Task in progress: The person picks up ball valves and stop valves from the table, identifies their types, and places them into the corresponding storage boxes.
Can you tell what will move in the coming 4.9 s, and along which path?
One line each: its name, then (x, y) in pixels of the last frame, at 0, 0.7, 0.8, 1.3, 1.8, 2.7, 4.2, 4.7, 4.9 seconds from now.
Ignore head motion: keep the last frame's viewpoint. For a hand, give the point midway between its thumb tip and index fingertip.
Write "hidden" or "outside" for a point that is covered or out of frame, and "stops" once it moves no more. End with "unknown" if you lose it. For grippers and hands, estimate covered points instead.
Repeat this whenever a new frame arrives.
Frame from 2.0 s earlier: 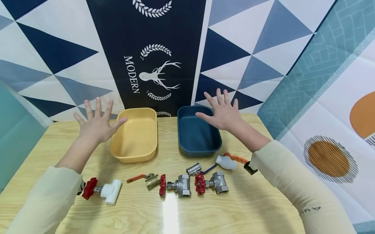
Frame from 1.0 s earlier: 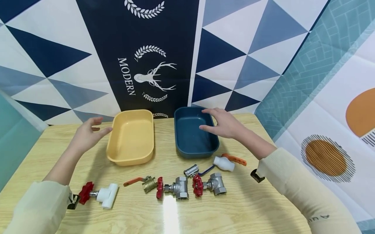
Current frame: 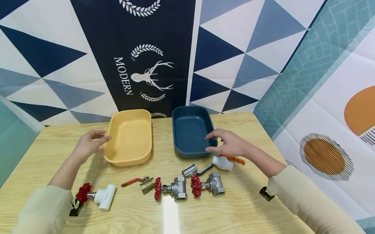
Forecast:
steel stop valve with red handwheel: (209, 185) (209, 185) (209, 185) (209, 185) (208, 185) (207, 185) (207, 175) (201, 172) (198, 170)
right hand: (212, 144) (215, 164) (215, 168) (212, 182) (213, 189) (213, 189) (211, 182) (206, 177) (203, 175)

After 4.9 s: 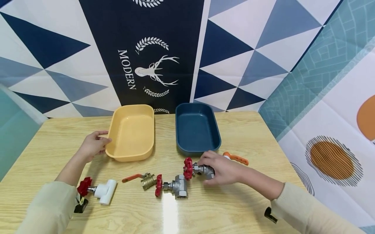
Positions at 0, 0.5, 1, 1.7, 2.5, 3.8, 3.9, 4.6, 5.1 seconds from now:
steel stop valve with red handwheel: (201, 169) (194, 161) (186, 153) (178, 145) (170, 139) (160, 130) (159, 130) (154, 126) (150, 123)
right hand: (206, 175) (198, 167) (191, 159) (183, 151) (176, 144) (165, 135) (165, 134) (160, 130) (156, 128)

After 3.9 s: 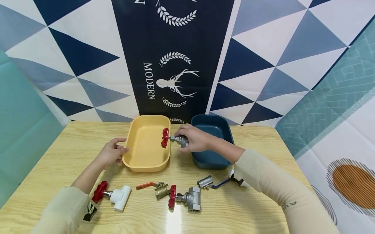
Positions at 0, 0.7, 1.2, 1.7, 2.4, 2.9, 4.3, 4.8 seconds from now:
steel stop valve with red handwheel: (177, 139) (172, 135) (168, 132) (163, 130) (160, 128) hidden (151, 127) (150, 127)
right hand: (182, 144) (177, 140) (174, 137) (169, 135) (167, 133) unknown

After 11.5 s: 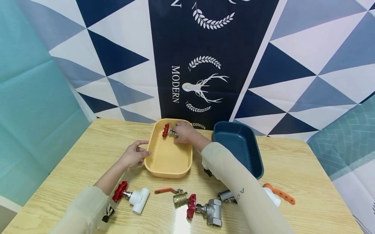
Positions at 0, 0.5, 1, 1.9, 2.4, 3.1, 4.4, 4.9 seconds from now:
right hand: (180, 137) (177, 133) (177, 132) (182, 135) (183, 143) (190, 150) (207, 178) (212, 192)

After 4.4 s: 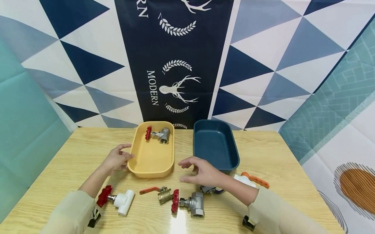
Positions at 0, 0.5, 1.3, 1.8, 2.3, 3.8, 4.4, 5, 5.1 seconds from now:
right hand: (186, 172) (191, 184) (191, 197) (189, 202) (188, 206) (190, 207) (190, 207) stops

